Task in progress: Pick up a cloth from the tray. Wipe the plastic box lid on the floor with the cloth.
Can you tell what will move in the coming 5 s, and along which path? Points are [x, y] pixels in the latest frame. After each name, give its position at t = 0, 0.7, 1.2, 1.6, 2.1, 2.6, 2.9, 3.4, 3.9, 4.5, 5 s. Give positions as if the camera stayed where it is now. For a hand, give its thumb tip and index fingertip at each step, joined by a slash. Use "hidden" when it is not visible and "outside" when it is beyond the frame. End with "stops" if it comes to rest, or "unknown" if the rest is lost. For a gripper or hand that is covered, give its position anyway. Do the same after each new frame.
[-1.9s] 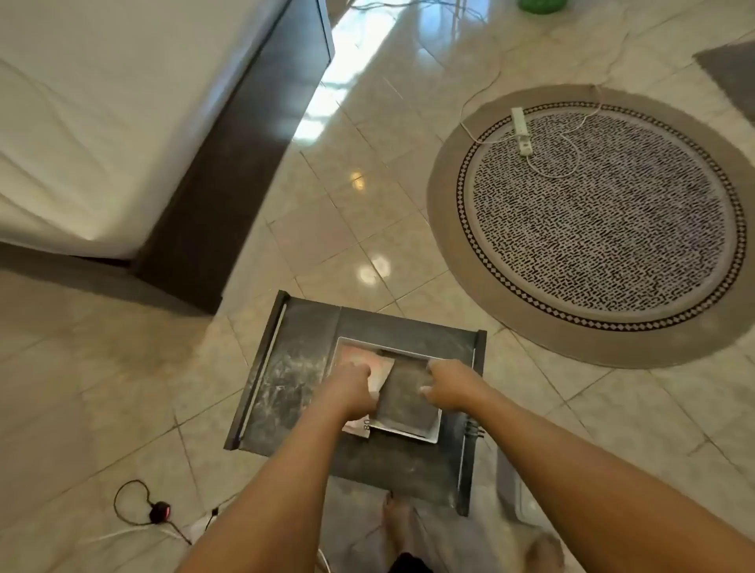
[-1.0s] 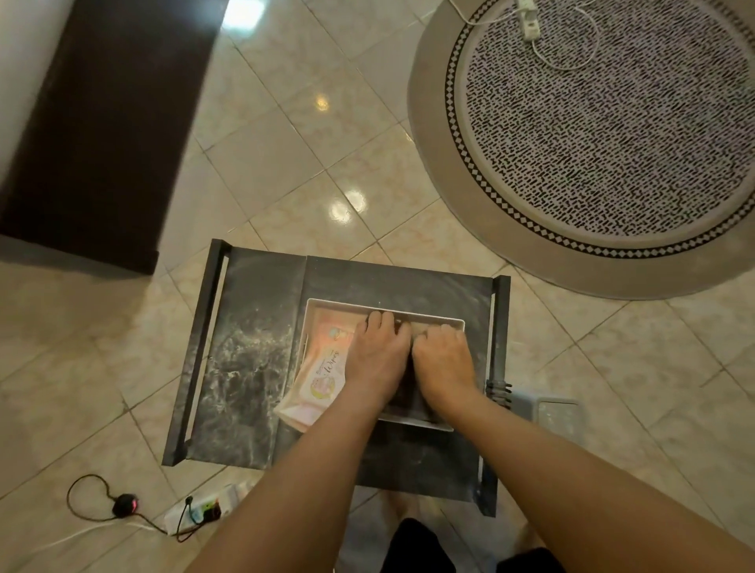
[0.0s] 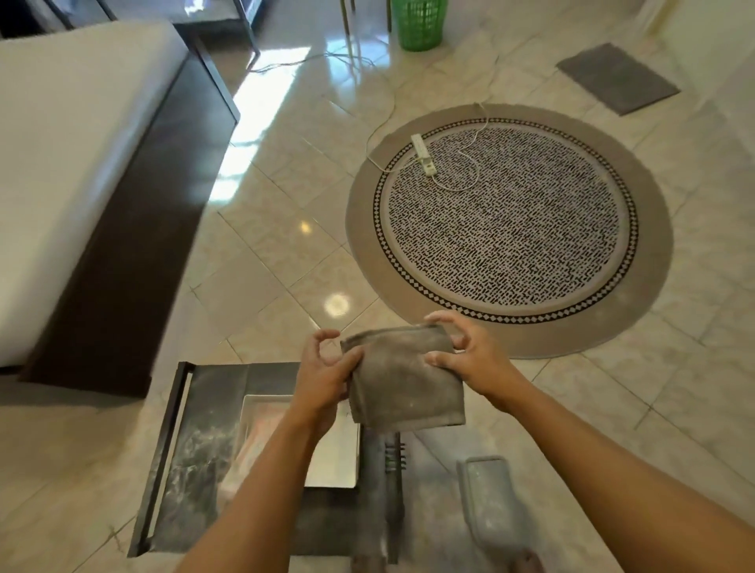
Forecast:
folded grey-brown cloth: [403, 377] [485, 416] [486, 475] outside outside [489, 524] [487, 523] [481, 516] [482, 517] [479, 513] [480, 511]
grey lidded plastic box: [493, 506] [493, 506] [493, 506] [493, 506] [493, 506] [493, 506] [479, 514] [477, 502] stops
left hand: [363, 351]/[347, 336] [452, 399]/[463, 398] [475, 470]/[459, 432] outside/[462, 540] [492, 571]/[476, 530] [474, 518]/[466, 487] [477, 517]/[470, 481] [502, 516]/[499, 482] [499, 513]/[492, 480] [494, 505]/[488, 474] [499, 501]/[494, 471]
right hand: [425, 358]/[422, 322] [510, 417]/[495, 391] [516, 479]/[493, 442] outside/[511, 559] [531, 571]/[508, 526] [513, 508]/[507, 471] [505, 511]/[499, 467] stops

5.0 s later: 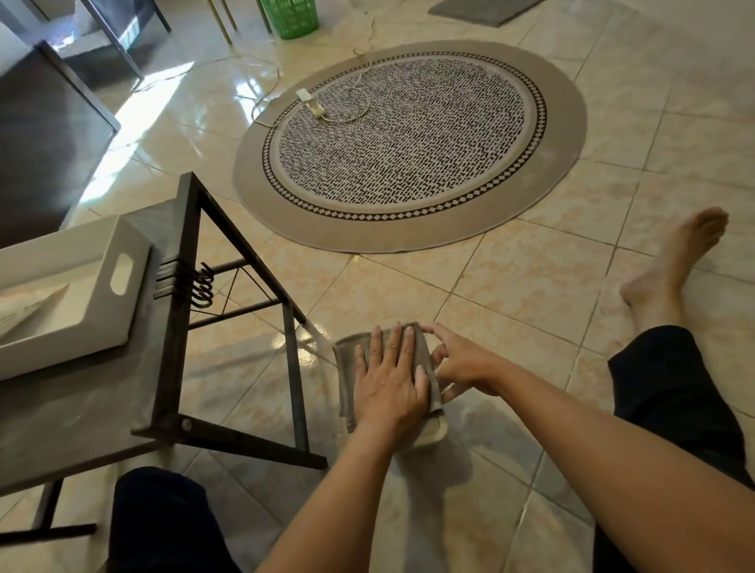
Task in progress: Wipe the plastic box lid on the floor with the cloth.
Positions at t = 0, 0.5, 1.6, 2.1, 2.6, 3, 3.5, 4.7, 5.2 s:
folded grey-brown cloth: [387, 378] [385, 379] [377, 385] [370, 386] [368, 400] [371, 410] [374, 422] [374, 415] [365, 415]
grey lidded plastic box: [406, 396] [406, 394] [403, 392] [400, 394] [393, 390] [392, 390] [392, 392] [393, 390] [394, 381]
left hand: [421, 363]/[404, 322] [416, 367]/[399, 327] [405, 367]/[382, 330] [397, 367]/[375, 331] [393, 386]/[370, 348] [392, 395]/[368, 357] [417, 406]/[396, 363] [420, 398]/[397, 356] [408, 398]/[382, 363]
right hand: [437, 383]/[414, 328] [435, 375]/[408, 327] [429, 370]/[410, 326] [427, 372]/[410, 328] [426, 380]/[407, 328] [426, 382]/[407, 331] [424, 381]/[406, 329] [427, 383]/[406, 330] [423, 390]/[427, 332]

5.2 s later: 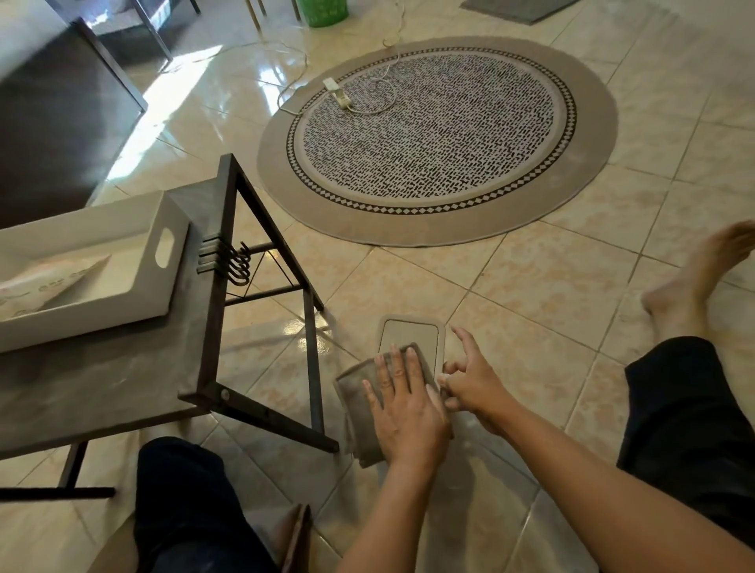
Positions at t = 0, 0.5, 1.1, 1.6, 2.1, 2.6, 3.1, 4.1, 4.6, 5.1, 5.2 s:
folded grey-brown cloth: [385, 402] [383, 394] [395, 393] [395, 385] [408, 386] [383, 382] [370, 378] [364, 396] [400, 393] [349, 387] [369, 398]
grey lidded plastic box: [412, 372] [416, 366] [424, 374] [410, 376] [402, 381] [398, 378] stops
left hand: [427, 389]/[403, 353] [425, 397]/[419, 351] [440, 383]/[421, 345] [437, 372]/[424, 330] [445, 373]/[435, 332] [424, 362]/[408, 324] [409, 358]/[393, 321] [384, 386]/[360, 350] [445, 381]/[424, 341] [372, 366]/[351, 334] [381, 384]/[354, 353]
right hand: [442, 382]/[449, 326] [443, 319]/[419, 309] [459, 348]/[436, 319] [456, 368]/[438, 328] [458, 369]/[434, 338] [446, 364]/[429, 335] [445, 359]/[432, 336] [442, 359]/[430, 335] [448, 364]/[433, 329] [449, 363]/[430, 321] [449, 364]/[429, 322]

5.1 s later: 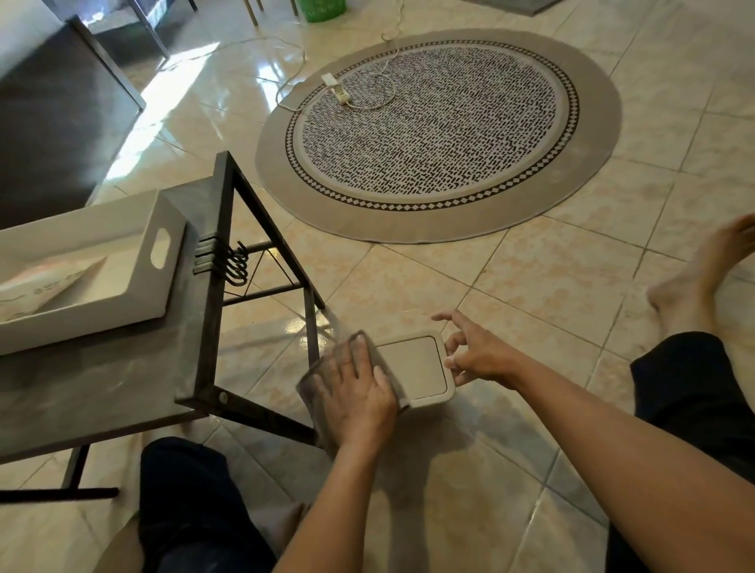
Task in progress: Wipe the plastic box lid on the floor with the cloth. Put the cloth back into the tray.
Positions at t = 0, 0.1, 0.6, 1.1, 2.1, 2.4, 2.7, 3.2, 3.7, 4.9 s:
folded grey-brown cloth: [350, 388] [370, 398] [385, 376] [393, 373] [381, 353] [388, 385] [414, 372] [408, 367] [412, 361] [79, 255]
grey lidded plastic box: [398, 373] [398, 374] [417, 365] [423, 365] [408, 372] [406, 372] [409, 358] stops
left hand: [374, 366]/[352, 333] [383, 384]/[355, 352] [422, 371]/[409, 329] [429, 366]/[414, 327] [414, 337]/[400, 301] [425, 370]/[408, 331] [399, 343]/[357, 316] [392, 357]/[368, 362] [397, 348]/[394, 335] [50, 242]/[20, 240]
right hand: [451, 362]/[432, 319] [451, 363]/[430, 320] [467, 341]/[467, 326] [453, 349]/[438, 329] [439, 365]/[428, 321] [440, 366]/[428, 325] [451, 361]/[439, 318] [445, 334]/[437, 320] [423, 334]/[435, 302] [121, 248]/[115, 226]

